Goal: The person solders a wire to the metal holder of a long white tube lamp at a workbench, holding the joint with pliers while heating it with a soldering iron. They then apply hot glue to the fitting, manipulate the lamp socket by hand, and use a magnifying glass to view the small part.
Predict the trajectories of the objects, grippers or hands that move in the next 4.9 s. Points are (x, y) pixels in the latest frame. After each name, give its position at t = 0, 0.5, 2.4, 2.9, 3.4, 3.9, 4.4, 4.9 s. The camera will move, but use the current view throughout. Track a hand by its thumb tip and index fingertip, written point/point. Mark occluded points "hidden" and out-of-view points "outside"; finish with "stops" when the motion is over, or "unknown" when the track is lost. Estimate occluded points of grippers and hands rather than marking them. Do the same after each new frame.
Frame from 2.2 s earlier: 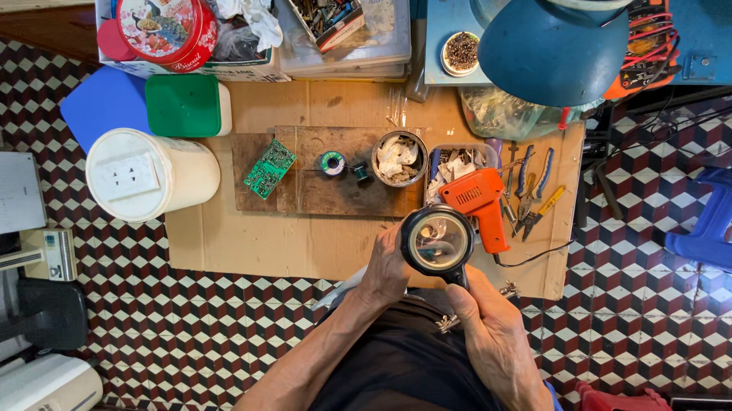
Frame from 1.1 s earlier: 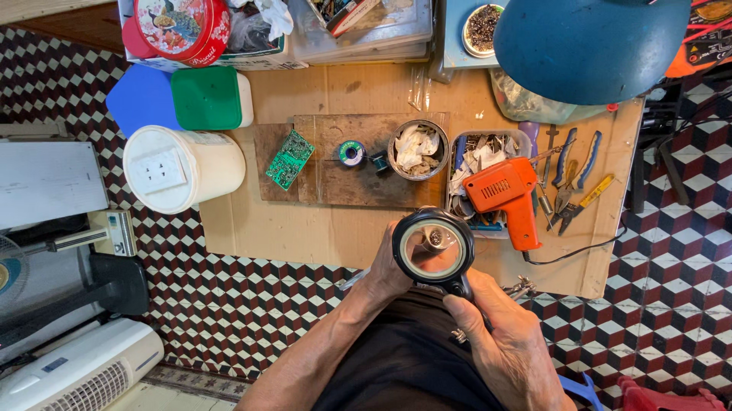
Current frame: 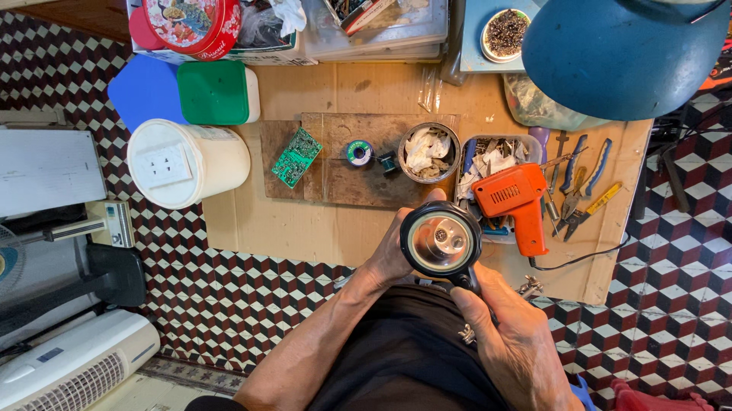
black magnifying glass: (440, 241) (464, 234) hidden hidden hidden hidden hidden hidden
long white tube lamp with metal end: (446, 239) (426, 234) (468, 205) (476, 239) (471, 238) (481, 243) (479, 247) (484, 250)
left hand: (454, 237)/(448, 235) (428, 200)/(438, 257) (500, 210)/(472, 198) (492, 247)/(485, 223) (482, 254)/(482, 209) (488, 263)/(492, 213) (485, 267)/(484, 214) (490, 272)/(486, 220)
right hand: (461, 294)/(457, 262) (484, 287)/(477, 260) outside (485, 271)/(502, 250) (472, 259)/(488, 236) (492, 259)/(501, 247) (506, 259)/(493, 240) (507, 257)/(492, 243)

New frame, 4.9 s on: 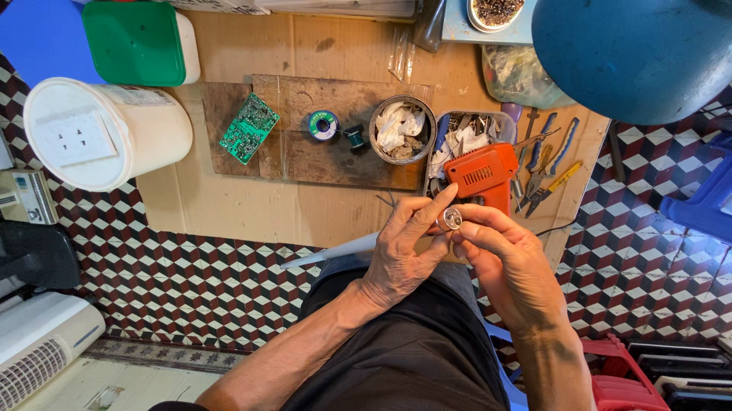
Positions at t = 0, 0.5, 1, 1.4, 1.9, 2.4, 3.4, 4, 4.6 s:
long white tube lamp with metal end: (448, 219) (449, 222) (449, 222) (450, 221) (445, 222) (428, 221) (408, 208) (366, 189) (357, 182)
thin black wire: (387, 200) (387, 200) (387, 200) (387, 200) (387, 200) (387, 200) (387, 200) (387, 200) (380, 214)
left hand: (453, 238)/(452, 191) (450, 242)/(455, 196) (454, 243)/(454, 197) (454, 241)/(455, 195) (446, 242)/(449, 193) (434, 238)/(434, 193) (407, 228)/(414, 188) (372, 212)/(366, 183) (365, 207)/(362, 174)
right hand: (469, 225)/(456, 212) (469, 225)/(458, 216) (469, 225)/(458, 218) (470, 221)/(462, 215) (464, 223)/(455, 215) (455, 220)/(449, 215) (431, 216)/(424, 208) (470, 210)/(461, 213) (388, 201)/(391, 193)

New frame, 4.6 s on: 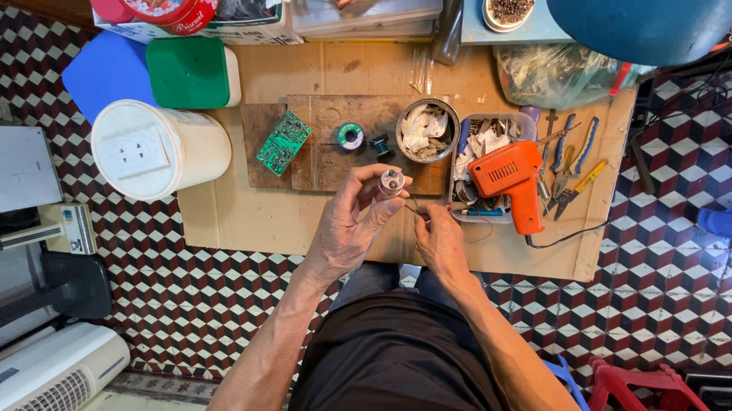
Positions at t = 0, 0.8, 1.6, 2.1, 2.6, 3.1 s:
long white tube lamp with metal end: (390, 183) (357, 169) (460, 188) (480, 147) (470, 166) (457, 165)
left hand: (398, 206)/(394, 176) (372, 186)/(356, 158) (487, 205)/(466, 162) (510, 169)/(484, 137) (493, 186)/(478, 161) (464, 161)/(478, 125)
right hand: (416, 213)/(418, 206) (398, 156)/(419, 143) (462, 181)/(460, 170) (531, 169)/(524, 163) (560, 172)/(553, 165) (524, 145)/(516, 140)

